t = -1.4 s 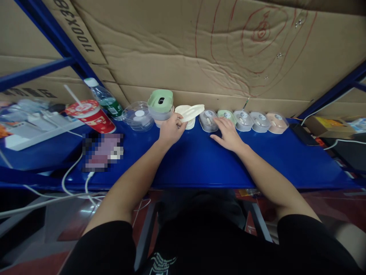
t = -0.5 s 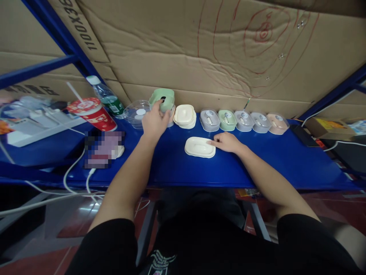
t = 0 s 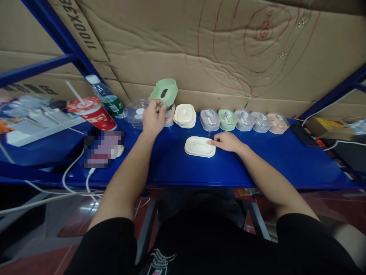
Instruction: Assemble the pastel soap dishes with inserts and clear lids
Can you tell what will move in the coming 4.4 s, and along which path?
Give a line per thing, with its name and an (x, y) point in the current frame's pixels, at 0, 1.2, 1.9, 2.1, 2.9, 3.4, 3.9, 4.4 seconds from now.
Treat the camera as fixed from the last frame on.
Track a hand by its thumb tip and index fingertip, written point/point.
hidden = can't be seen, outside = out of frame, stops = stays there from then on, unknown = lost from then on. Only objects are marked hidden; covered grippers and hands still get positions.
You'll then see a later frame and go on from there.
green slotted soap dish insert: (164, 92) (200, 145) (202, 143) stops
clear plastic lid: (137, 112) (137, 112) (137, 112) (137, 112) (142, 114) (139, 110) (140, 110) (156, 90)
left hand: (165, 106)/(163, 103) (193, 135)/(191, 141) (194, 136)/(192, 138) (193, 135)/(190, 138) (142, 111)/(139, 110) (148, 120)/(148, 115) (140, 112)/(131, 103) (152, 101)/(140, 87)
right hand: (208, 142)/(218, 145) (207, 142)/(222, 154) (208, 141)/(219, 148) (208, 140)/(219, 145) (209, 135)/(217, 144) (209, 136)/(218, 144) (208, 136)/(218, 143) (212, 131)/(218, 137)

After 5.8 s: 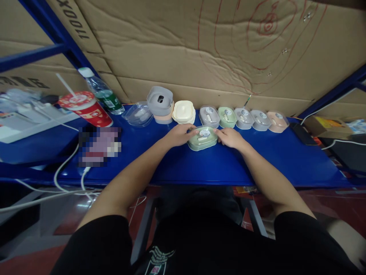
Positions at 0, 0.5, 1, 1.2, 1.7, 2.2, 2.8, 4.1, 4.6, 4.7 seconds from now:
green slotted soap dish insert: (203, 139) (203, 139) (204, 140) (204, 140) (206, 141) (225, 146) (286, 139) (294, 143) stops
clear plastic lid: (203, 136) (204, 136) (204, 136) (204, 137) (206, 138) (226, 143) (286, 137) (295, 141) stops
cream soap dish base: (184, 111) (184, 111) (184, 111) (184, 111) (184, 111) (184, 111) (184, 111) (200, 121) (197, 142) (197, 143)
left hand: (198, 131)/(197, 132) (199, 132)/(199, 134) (199, 130)/(198, 134) (199, 130)/(200, 130) (203, 131)/(203, 133) (201, 131)/(202, 130) (173, 110)/(169, 102) (188, 117)/(186, 107) (187, 129)/(186, 125) (180, 117)/(178, 110)
right hand: (212, 129)/(219, 143) (212, 128)/(219, 140) (214, 127)/(217, 137) (213, 129)/(218, 139) (210, 132)/(211, 127) (225, 146)/(219, 138) (286, 146)/(281, 140) (208, 129)/(210, 119) (205, 137)/(204, 137) (205, 136)/(204, 136)

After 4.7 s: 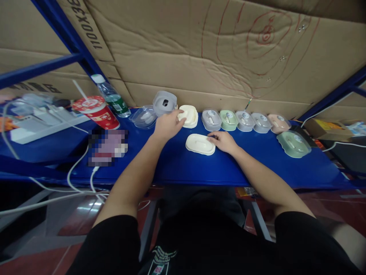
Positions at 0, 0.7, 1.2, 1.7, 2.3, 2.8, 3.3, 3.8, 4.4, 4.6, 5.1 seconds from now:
gray slotted soap dish insert: (165, 103) (165, 101) (176, 82) (200, 134) (198, 142) (198, 142) (198, 142) (198, 142) (198, 143) (200, 143) (231, 138)
clear plastic lid: (144, 117) (144, 117) (144, 117) (144, 117) (144, 117) (147, 115) (159, 86) (200, 134) (199, 139) (200, 139) (231, 135)
left hand: (183, 120)/(181, 113) (169, 115)/(162, 108) (173, 110)/(164, 105) (191, 124)/(191, 120) (182, 127)/(173, 135) (150, 120)/(145, 120) (153, 97)/(141, 88) (193, 122)/(194, 128) (193, 131)/(192, 135) (193, 134)/(194, 132) (206, 144)/(207, 129)
right hand: (208, 138)/(207, 138) (207, 140)/(207, 136) (213, 128)/(217, 116) (214, 127)/(218, 137) (207, 135)/(210, 139) (207, 136)/(210, 139) (210, 129)/(213, 124) (210, 129)/(217, 141) (206, 134)/(214, 147) (207, 134)/(217, 145) (203, 144)/(202, 142)

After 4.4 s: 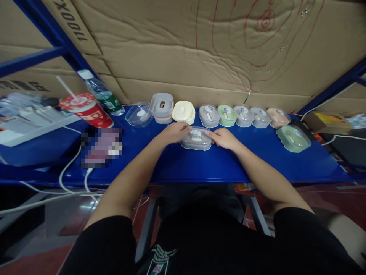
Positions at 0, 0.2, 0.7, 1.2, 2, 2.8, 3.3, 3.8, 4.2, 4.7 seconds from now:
gray slotted soap dish insert: (196, 141) (197, 140) (229, 135) (243, 138) (266, 137) stops
clear plastic lid: (196, 137) (197, 136) (229, 132) (243, 135) (267, 134) stops
cream soap dish base: (184, 112) (184, 112) (184, 112) (184, 112) (184, 112) (198, 121) (196, 142) stops
gray slotted soap dish insert: (162, 105) (162, 105) (162, 105) (162, 105) (162, 105) (162, 105) (162, 105) (163, 105) (194, 120) (197, 136)
left hand: (191, 128)/(190, 132) (190, 131)/(192, 129) (204, 141)/(205, 126) (197, 133)/(197, 121) (188, 129)/(185, 121) (184, 117)/(181, 113) (180, 116)/(177, 117) (162, 116)/(160, 109) (183, 114)/(182, 109) (185, 127)/(185, 124)
right hand: (204, 131)/(213, 144) (205, 131)/(215, 142) (201, 141)/(200, 139) (203, 133)/(212, 141) (265, 104)/(249, 111) (214, 126)/(216, 117) (205, 140)/(205, 135) (207, 138)/(206, 133) (211, 128)/(212, 124) (208, 129)/(209, 132)

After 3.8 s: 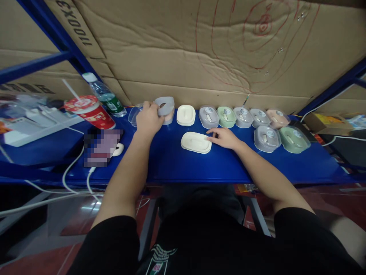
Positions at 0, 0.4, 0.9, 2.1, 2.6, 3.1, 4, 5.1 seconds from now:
gray slotted soap dish insert: (164, 106) (193, 121) (197, 137) (200, 141) (200, 141) (200, 141) (202, 144) (206, 138)
clear plastic lid: (134, 115) (134, 115) (134, 115) (134, 115) (142, 112) (142, 100) (201, 140) (206, 135)
left hand: (162, 117)/(160, 110) (183, 115)/(182, 110) (185, 128)/(185, 125) (194, 132)/(190, 134) (151, 125)/(146, 124) (143, 102)/(134, 99) (197, 131)/(196, 137) (195, 130)/(197, 127)
right hand: (207, 139)/(206, 134) (210, 129)/(212, 125) (207, 130)/(209, 133) (207, 135)/(207, 138) (206, 136)/(206, 133) (206, 134)/(207, 131) (208, 135)/(220, 149) (216, 127)/(220, 132)

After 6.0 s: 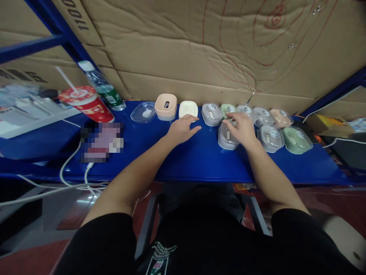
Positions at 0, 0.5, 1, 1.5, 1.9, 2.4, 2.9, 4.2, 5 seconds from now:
gray slotted soap dish insert: (228, 136) (251, 132) (251, 136) stops
clear plastic lid: (229, 133) (251, 129) (252, 133) stops
cream soap dish base: (188, 109) (188, 109) (191, 113) (200, 131) (198, 138) (199, 138) (201, 138) (201, 138) hidden
peach slotted soap dish insert: (166, 105) (166, 105) (166, 105) (166, 105) (166, 105) (167, 99) (200, 127) (200, 135) (200, 135)
clear plastic lid: (144, 112) (144, 112) (144, 112) (144, 112) (144, 112) (144, 112) (144, 112) (146, 110) (203, 126)
left hand: (200, 127)/(199, 120) (193, 127)/(191, 120) (189, 126)/(190, 123) (197, 131)/(188, 133) (181, 116)/(178, 109) (170, 109)/(169, 104) (192, 136)/(191, 132) (152, 117)/(145, 116) (194, 116)/(194, 107)
right hand: (223, 120)/(223, 116) (220, 133)/(224, 137) (214, 120)/(215, 130) (215, 122)/(216, 124) (208, 137)/(207, 135) (208, 137)/(207, 133) (211, 125)/(209, 123) (206, 139)/(206, 127) (216, 124)/(215, 131)

